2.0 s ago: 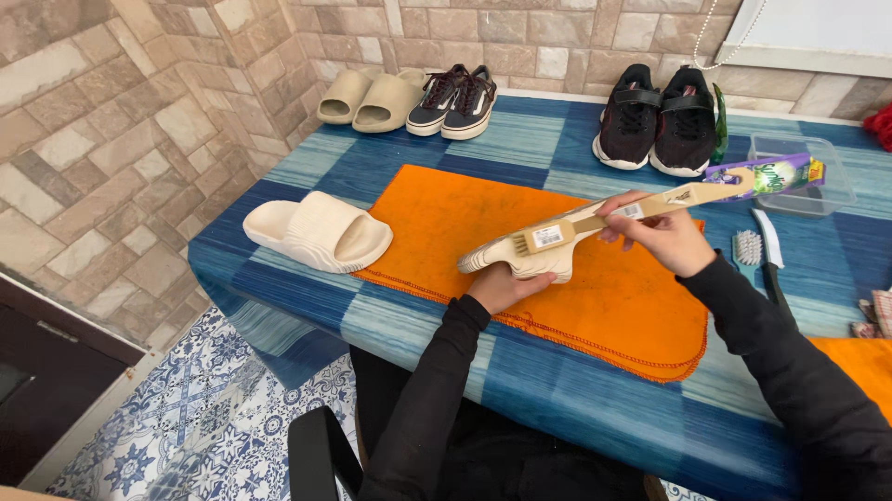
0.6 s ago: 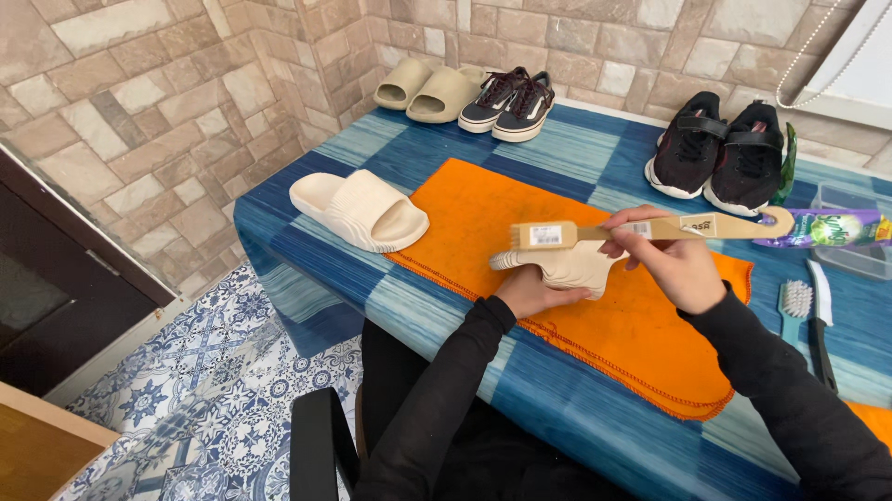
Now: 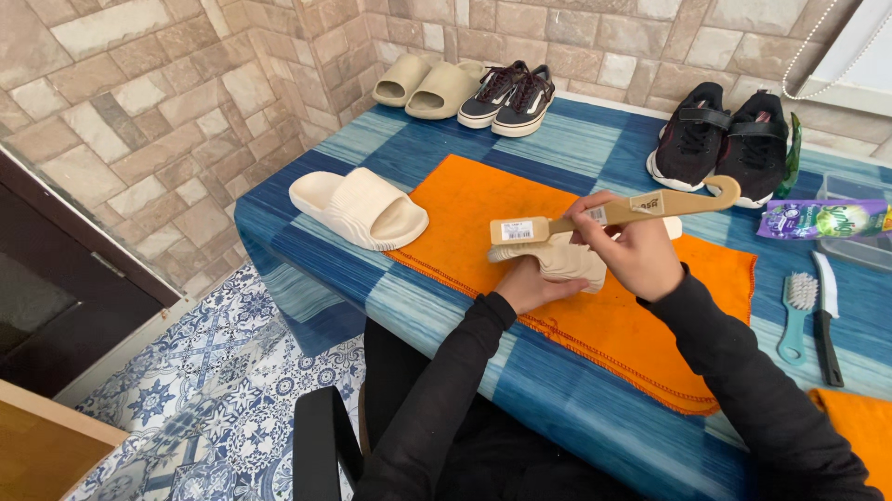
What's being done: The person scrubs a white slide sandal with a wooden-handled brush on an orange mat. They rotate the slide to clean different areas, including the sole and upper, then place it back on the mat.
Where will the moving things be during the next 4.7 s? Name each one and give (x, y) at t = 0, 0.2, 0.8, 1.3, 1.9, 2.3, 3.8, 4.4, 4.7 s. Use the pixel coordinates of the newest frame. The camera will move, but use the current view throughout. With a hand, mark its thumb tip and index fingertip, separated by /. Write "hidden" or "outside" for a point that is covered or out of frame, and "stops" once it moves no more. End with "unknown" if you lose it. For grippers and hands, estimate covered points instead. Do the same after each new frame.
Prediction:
white slide sandal: (571, 257) (572, 257) (573, 254) (570, 240) (566, 233) (568, 230) (547, 235) (538, 237) (536, 235)
wooden brush with hooked handle: (608, 214) (615, 209) (620, 207) (626, 198) (673, 179) (703, 168) (655, 238) (618, 302) (644, 273)
left hand: (595, 285)/(579, 244) (598, 287)/(580, 247) (591, 279)/(575, 243) (565, 241)/(568, 243) (552, 231)/(560, 229) (547, 226)/(557, 225) (524, 284)/(521, 266) (492, 270)/(495, 254) (491, 269)/(496, 252)
right hand: (578, 216)/(569, 215) (587, 211)/(578, 214) (595, 201)/(582, 206) (609, 193)/(594, 198) (659, 173)/(643, 182) (691, 164)/(672, 174) (662, 233)/(632, 222) (572, 281)/(572, 275) (608, 256)/(598, 254)

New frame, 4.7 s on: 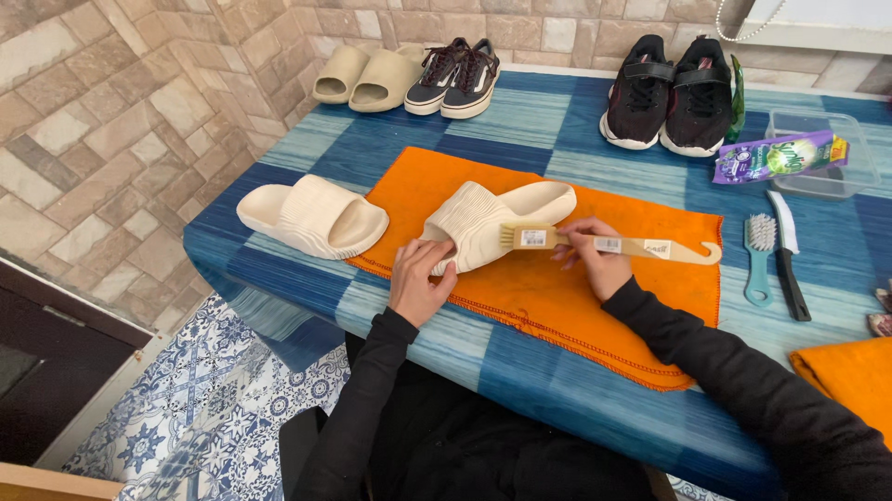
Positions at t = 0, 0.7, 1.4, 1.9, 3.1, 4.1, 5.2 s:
wooden brush with hooked handle: (608, 245) (583, 284) (591, 273) (609, 248) (624, 233) (660, 195) (666, 199)
right hand: (570, 233)/(560, 232) (542, 258)/(549, 251) (548, 245)/(558, 242) (568, 222)/(578, 224) (580, 226)/(568, 211) (606, 197)/(609, 185) (611, 195)/(615, 188)

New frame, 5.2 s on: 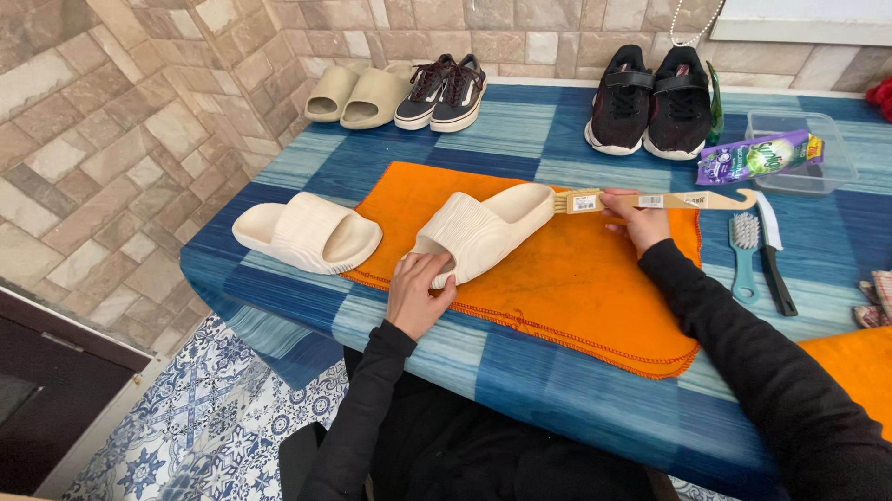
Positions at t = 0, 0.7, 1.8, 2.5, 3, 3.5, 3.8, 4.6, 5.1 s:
wooden brush with hooked handle: (651, 202) (625, 205) (633, 201) (633, 203) (643, 199) (640, 201) stops
right hand: (597, 200)/(601, 193) (573, 214)/(576, 204) (583, 210)/(584, 198) (584, 209)/(586, 196) (592, 203)/(596, 192) (589, 205)/(591, 192) (584, 217)/(584, 203) (592, 215)/(591, 202) (592, 217)/(590, 203)

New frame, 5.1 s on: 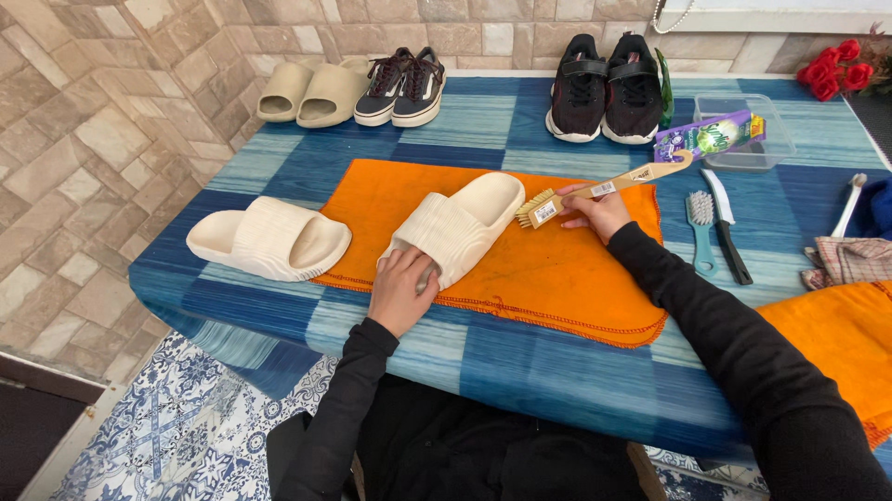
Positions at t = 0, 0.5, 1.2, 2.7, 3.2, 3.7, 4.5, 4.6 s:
wooden brush with hooked handle: (602, 188) (601, 187) (600, 186) (594, 184) (611, 182) (600, 195) (592, 192) (578, 196)
right hand: (561, 203)/(558, 190) (561, 203)/(556, 190) (562, 203)/(557, 189) (553, 199)/(549, 190) (566, 185)/(565, 176) (561, 190)/(563, 185) (557, 181)/(551, 183) (541, 190)/(532, 195)

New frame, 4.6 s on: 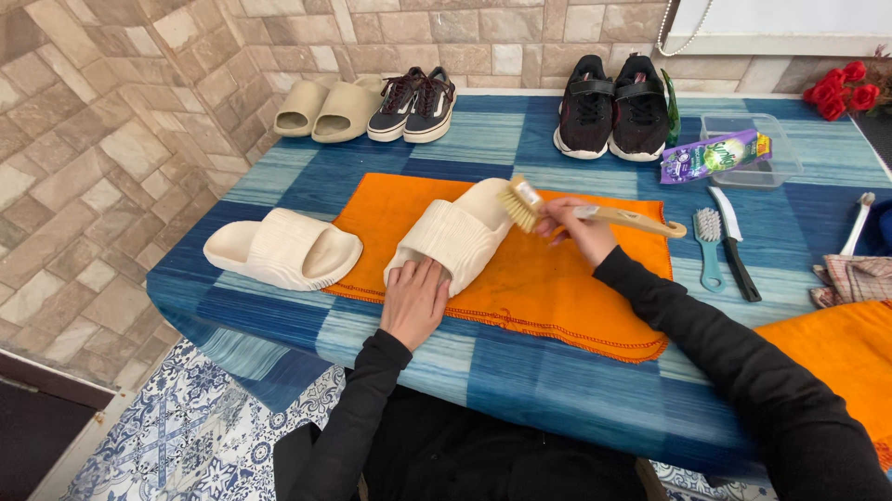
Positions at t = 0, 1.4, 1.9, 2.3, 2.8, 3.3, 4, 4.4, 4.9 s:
white slide sandal: (456, 237) (462, 227) (436, 213) stops
wooden brush with hooked handle: (585, 212) (586, 219) (574, 233) (556, 253) (554, 267) (562, 268) (546, 304) (536, 322) (532, 332)
left hand: (448, 281)/(443, 269) (497, 280)/(498, 251) (456, 231)/(445, 209) (464, 239)/(450, 219) stops
right hand: (549, 205)/(540, 210) (562, 205)/(547, 209) (541, 218)/(534, 219) (509, 246)/(504, 237) (513, 245)/(505, 248) (519, 250)/(511, 260) (504, 288)/(508, 285) (492, 304)/(506, 300) (492, 308)/(510, 307)

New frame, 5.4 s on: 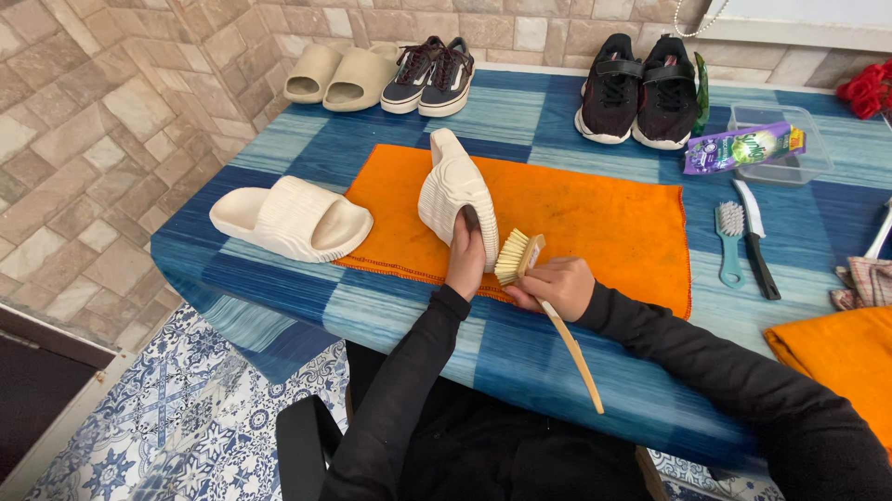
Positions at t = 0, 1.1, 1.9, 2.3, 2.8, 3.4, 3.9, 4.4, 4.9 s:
wooden brush with hooked handle: (552, 316) (601, 275) (596, 247) (593, 246) (599, 238) (582, 257) (577, 260) (575, 253) (585, 248)
left hand: (480, 220)/(463, 199) (495, 269)/(473, 232) (496, 274)/(495, 212) stops
right hand: (509, 286)/(530, 291) (585, 263)/(570, 260) (565, 253)/(567, 242) (564, 255)/(565, 243) (568, 250)/(569, 238) (554, 266)/(554, 255) (550, 267)/(551, 258) (550, 261)/(550, 250) (559, 254)/(558, 245)

